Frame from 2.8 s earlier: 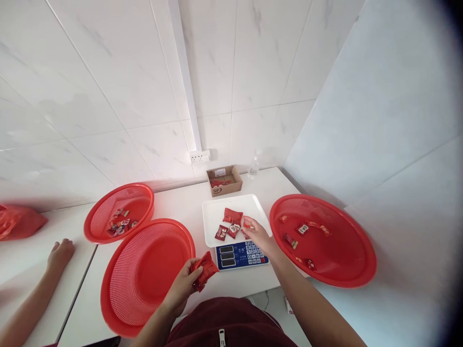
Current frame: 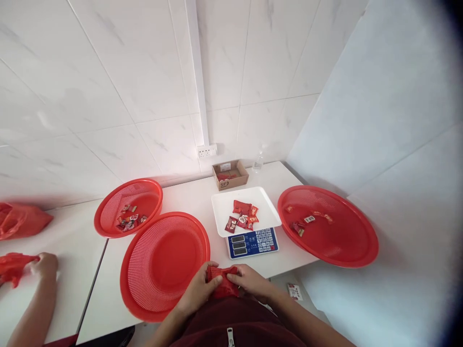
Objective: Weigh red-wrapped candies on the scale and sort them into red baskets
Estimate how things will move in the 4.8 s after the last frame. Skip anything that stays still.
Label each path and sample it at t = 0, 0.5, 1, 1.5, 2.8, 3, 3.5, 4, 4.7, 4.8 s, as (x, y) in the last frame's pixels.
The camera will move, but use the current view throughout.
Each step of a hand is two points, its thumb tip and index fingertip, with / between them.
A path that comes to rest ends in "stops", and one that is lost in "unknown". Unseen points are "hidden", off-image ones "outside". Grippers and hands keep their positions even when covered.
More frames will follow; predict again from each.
red plastic basket: (129, 207) (129, 207) (129, 207) (129, 207) (110, 235) (100, 250) (73, 253) stops
red plastic basket: (166, 264) (166, 264) (166, 264) (169, 266) (184, 251) (184, 242) (175, 228) stops
large red snack packet: (223, 280) (203, 286) (145, 272) (136, 300) (107, 289) (112, 303) (111, 274) (201, 270) (279, 267) (285, 265)
left hand: (222, 278)/(219, 268) (202, 275)/(204, 276) (146, 254)/(150, 257) (133, 273)/(117, 273) (111, 264)/(115, 262) (113, 278)/(115, 272) (106, 253)/(106, 250) (197, 250)/(199, 239) (248, 217)/(236, 206) (248, 216)/(238, 206)
right hand: (225, 275)/(223, 281) (204, 282)/(204, 283) (239, 236)/(243, 224) (233, 219)/(240, 208) (203, 288)/(202, 274) (196, 279)/(197, 266) (192, 264)/(193, 243) (195, 264)/(193, 251) (277, 256)/(268, 256) (283, 256)/(274, 255)

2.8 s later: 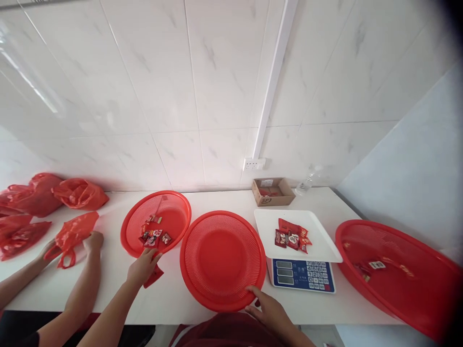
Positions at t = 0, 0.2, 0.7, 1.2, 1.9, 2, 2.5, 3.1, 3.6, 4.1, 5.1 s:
red plastic basket: (156, 224) (147, 236) (128, 232) (142, 230) stops
red plastic basket: (223, 259) (224, 249) (217, 232) stops
large red snack packet: (153, 276) (156, 291) (159, 262) (261, 286) (357, 313) (366, 314) (363, 295) (352, 281) (372, 301) (373, 297) (357, 299)
red snack packet: (289, 227) (289, 227) (289, 227) (289, 227) (289, 227) (289, 227) (289, 227) (289, 227) (288, 229) (244, 215) (204, 231)
dark red and white candy: (281, 238) (281, 238) (281, 238) (281, 238) (272, 236) (271, 235) (268, 237) (200, 236) stops
dark red and white candy: (293, 240) (293, 240) (293, 240) (293, 240) (284, 238) (281, 237) (267, 237) (211, 234) stops
small orange candy: (304, 232) (304, 232) (304, 232) (304, 232) (304, 232) (304, 232) (304, 232) (304, 232) (308, 232) (302, 219) (303, 222)
small orange candy: (305, 241) (305, 241) (305, 241) (305, 241) (305, 241) (305, 241) (305, 241) (305, 241) (301, 238) (283, 238) (244, 238)
small red candy: (303, 248) (303, 248) (303, 248) (303, 248) (303, 248) (303, 248) (303, 248) (303, 248) (303, 248) (303, 248) (288, 226)
left hand: (159, 252)/(160, 251) (160, 266)/(160, 261) (159, 240)/(156, 237) (256, 262)/(252, 251) (302, 241)/(286, 225) (301, 240)/(287, 226) (291, 236)/(289, 233) (279, 230)/(269, 214) (312, 235)/(305, 226) (267, 215)/(266, 213) (304, 228)/(300, 226)
right hand: (249, 307)/(244, 290) (241, 294)/(240, 280) (238, 276)/(237, 253) (259, 277)/(247, 262) (354, 298)/(335, 294) (363, 300)/(343, 296) (362, 284)/(345, 284) (352, 271)/(337, 274) (372, 289)/(348, 286) (373, 286)/(351, 285) unknown

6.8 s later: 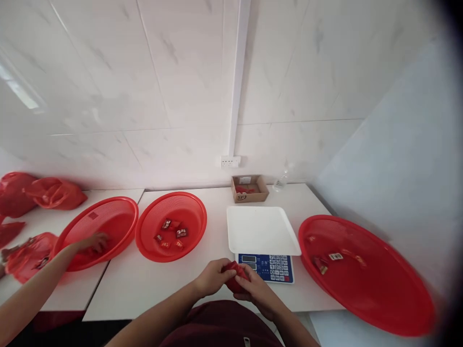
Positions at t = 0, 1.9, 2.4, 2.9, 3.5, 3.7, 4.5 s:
red plastic basket: (364, 274) (385, 234) hidden hidden (374, 279) (377, 282) (275, 233)
large red snack packet: (236, 278) (258, 232) stops
red plastic bag: hidden hidden (385, 281) (385, 281) hidden hidden (390, 268)
red candy with white label: (336, 256) (368, 216) (312, 217) (270, 217) stops
left hand: (235, 272)/(236, 274) (229, 271)/(227, 269) (225, 276)/(223, 273) (224, 275)/(222, 272) (230, 274)/(227, 271) (236, 274)/(232, 272) (266, 252)/(251, 240)
right hand: (235, 273)/(232, 270) (350, 262)/(352, 261) unknown

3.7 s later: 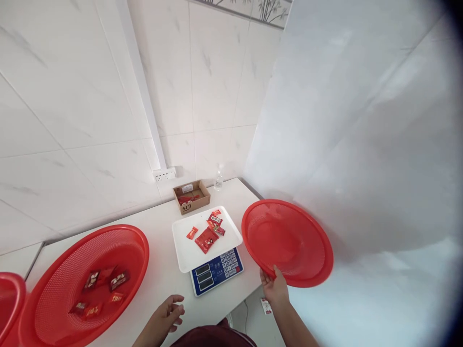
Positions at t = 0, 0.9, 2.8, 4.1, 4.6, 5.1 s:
red plastic basket: (287, 242) (222, 234) (278, 224) (263, 216) stops
red plastic bag: hidden (291, 228) (331, 251) (273, 255) (236, 278) (215, 278)
left hand: (187, 303)/(185, 300) (210, 261)/(197, 255) (262, 238)/(260, 238) (266, 272)/(266, 270) (225, 295)/(236, 274) (212, 287)/(212, 284)
right hand: (271, 264)/(273, 265) (275, 234)/(276, 219) (316, 251)/(317, 256) (251, 274)/(241, 273) (229, 275)/(223, 268) (228, 271)/(218, 264)

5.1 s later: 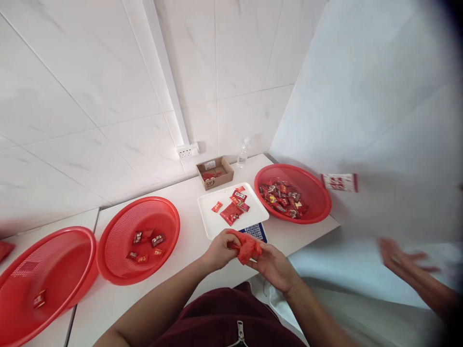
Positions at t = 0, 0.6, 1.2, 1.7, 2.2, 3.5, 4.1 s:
red plastic bag: (247, 248) (249, 248) (254, 254) (267, 266) (284, 257) hidden (315, 279)
left hand: (240, 254)/(240, 252) (248, 252)/(245, 238) (254, 241)/(256, 245) (266, 264)/(274, 258) (275, 264)/(283, 238) (257, 254)/(262, 247) (256, 261)/(263, 254)
right hand: (257, 242)/(246, 236) (253, 251)/(248, 247) (264, 260)/(264, 260) (278, 253)/(271, 248) (297, 243)/(282, 243) unknown

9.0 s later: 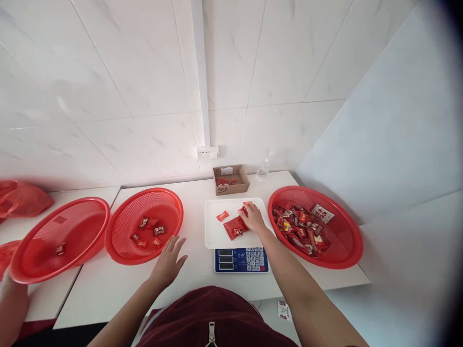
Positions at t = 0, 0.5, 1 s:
red plastic basket: (315, 226) (312, 226) (319, 238)
left hand: (184, 255)/(185, 240) (170, 254)/(171, 241) (168, 253)/(169, 239)
right hand: (240, 211)/(241, 204) (296, 248)/(292, 248) (312, 270)/(308, 271)

